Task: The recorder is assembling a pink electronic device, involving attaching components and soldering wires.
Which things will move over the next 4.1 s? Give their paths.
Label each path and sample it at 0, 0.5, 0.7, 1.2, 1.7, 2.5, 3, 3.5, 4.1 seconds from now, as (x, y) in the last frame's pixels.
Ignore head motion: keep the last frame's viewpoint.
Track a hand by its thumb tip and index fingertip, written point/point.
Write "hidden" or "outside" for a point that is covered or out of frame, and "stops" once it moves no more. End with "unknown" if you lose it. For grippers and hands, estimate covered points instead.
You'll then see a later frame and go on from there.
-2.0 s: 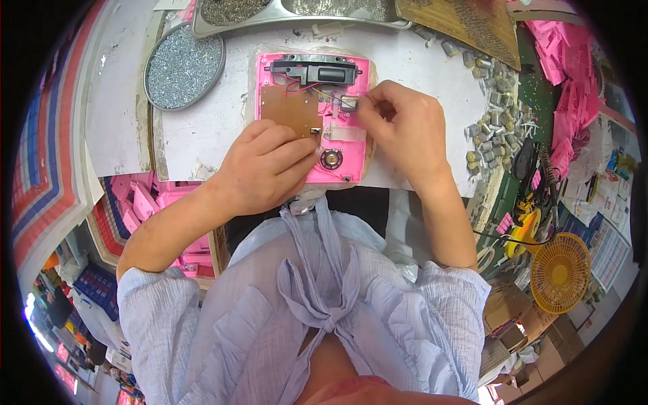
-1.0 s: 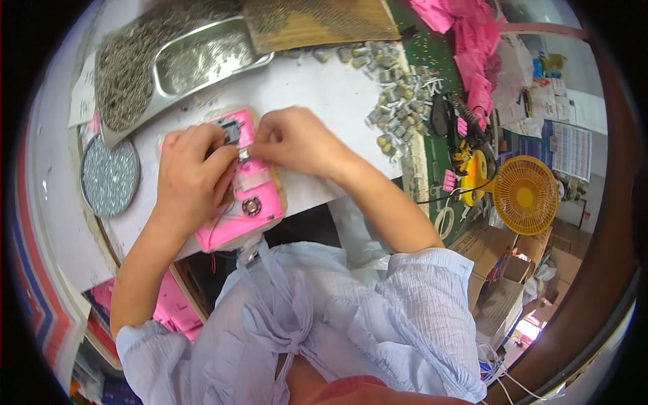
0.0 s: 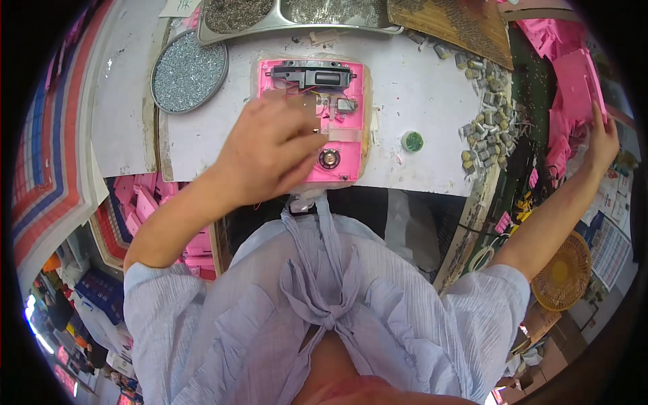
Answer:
pink plastic back cover: (577, 86) (515, 100) (407, 81) (323, 114) (312, 119) stops
left hand: (305, 155)/(323, 140) (294, 170)/(315, 144) (311, 122)/(309, 72) (295, 144)/(265, 73) (288, 147)/(262, 93) (272, 149)/(259, 113) (285, 155)/(290, 112) (256, 142)/(261, 117) (270, 180)/(261, 142)
right hand: (594, 103)/(596, 106) (572, 166)/(570, 144) (540, 92)/(516, 59) (365, 158)/(388, 111) (351, 149)/(354, 106) (350, 155)/(344, 117) (350, 154)/(345, 118) (347, 157)/(346, 116) (320, 161)/(286, 130)

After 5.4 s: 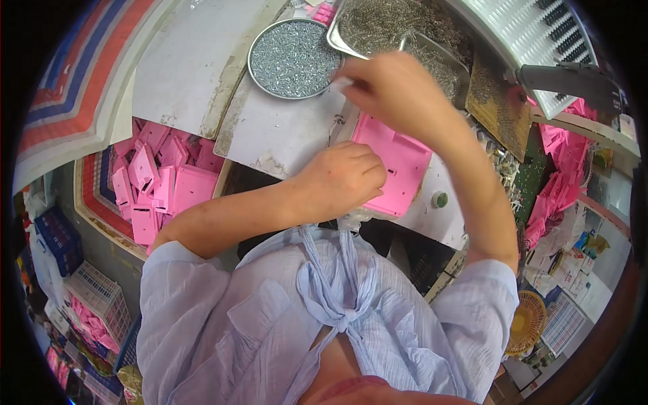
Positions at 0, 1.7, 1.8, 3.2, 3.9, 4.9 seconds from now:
left hand: (375, 192)/(376, 182) (369, 183)/(369, 173) (369, 183)/(368, 173) (386, 214)/(384, 213) (373, 114)/(361, 108) (270, 44)/(257, 47)
right hand: (352, 93)/(349, 90) (386, 185)/(387, 176) (384, 185)/(386, 175) (391, 218)/(402, 213) (425, 177)/(430, 172) (287, 40)/(291, 39)

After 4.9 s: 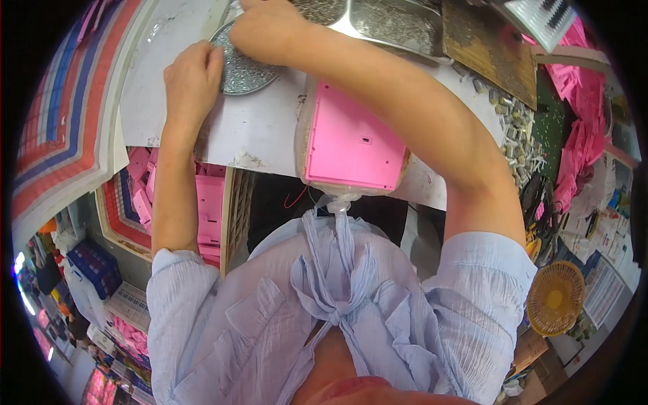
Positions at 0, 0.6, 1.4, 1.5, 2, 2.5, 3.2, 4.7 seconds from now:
gray electric screwdriver: hidden hidden hidden hidden hidden hidden (546, 222) (469, 262)
pinch of small screws: hidden hidden (327, 168) (332, 165) (358, 150) (359, 144) (364, 160) hidden
left hand: (220, 50)/(212, 56) (382, 166)/(382, 163) (314, 157)/(320, 157) (326, 165)/(326, 166) (352, 147)/(353, 143) (351, 147)/(357, 142) (354, 161)/(358, 156) (356, 158)/(353, 148)
right hand: (239, 41)/(245, 38) (238, 15)/(243, 10) (332, 172)/(339, 158) (338, 181)/(346, 167) (358, 163)/(361, 138) unknown

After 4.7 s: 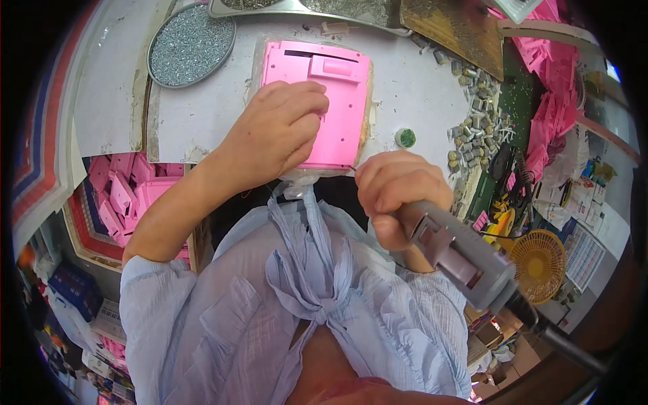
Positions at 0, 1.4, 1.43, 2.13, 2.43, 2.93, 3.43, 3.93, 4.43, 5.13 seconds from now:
gray electric screwdriver: (446, 243) (472, 35) (472, 36) (394, 41) (347, 28) outside outside outside (281, 55) (317, 162)
left hand: (311, 139)/(307, 128) (306, 140)/(299, 135) (306, 140)/(299, 135) (282, 136)/(279, 123) (273, 133)/(270, 122) (279, 145)/(270, 144) (280, 147)/(276, 147) (272, 125)/(268, 117) (267, 126)/(262, 108) (192, 51)/(186, 56)
right hand: (370, 222)/(387, 202) (385, 26)/(392, 28) (382, 27)/(390, 25) (386, 149)/(330, 83) (284, 124)/(272, 73) outside (251, 12)/(269, 11) (302, 9)/(263, 12) (241, 145)/(247, 75) (225, 160)/(236, 146)

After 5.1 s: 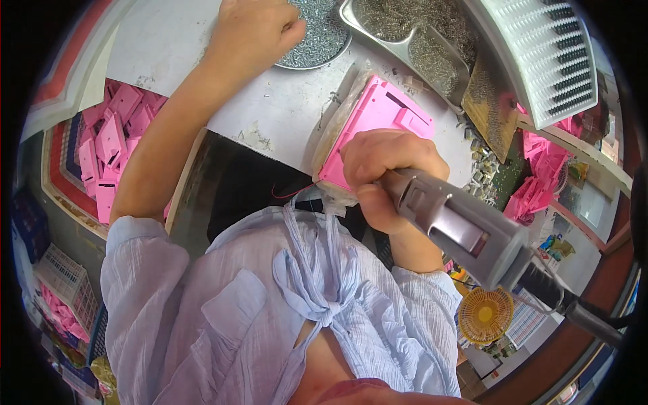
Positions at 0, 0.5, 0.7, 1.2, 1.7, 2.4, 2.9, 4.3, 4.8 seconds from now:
gray electric screwdriver: (446, 218) (495, 216) (497, 240) (474, 243) (437, 246) (509, 217) (514, 217) (496, 243) (528, 252)
left hand: (292, 32)/(283, 34) (302, 28)/(298, 16) (333, 160)/(345, 155) (328, 164)/(362, 151) (322, 163)/(354, 154) (364, 155)/(390, 154) (363, 155)/(389, 154) (362, 153)/(390, 152) (412, 132)/(422, 105)
right hand: (352, 178)/(368, 172) (459, 236)/(450, 188) (496, 273)/(481, 222) (437, 262)/(427, 216) (349, 218)/(362, 196) (484, 189)/(484, 175) (489, 194)/(485, 177) (457, 209)/(455, 197) (535, 256)/(531, 228)

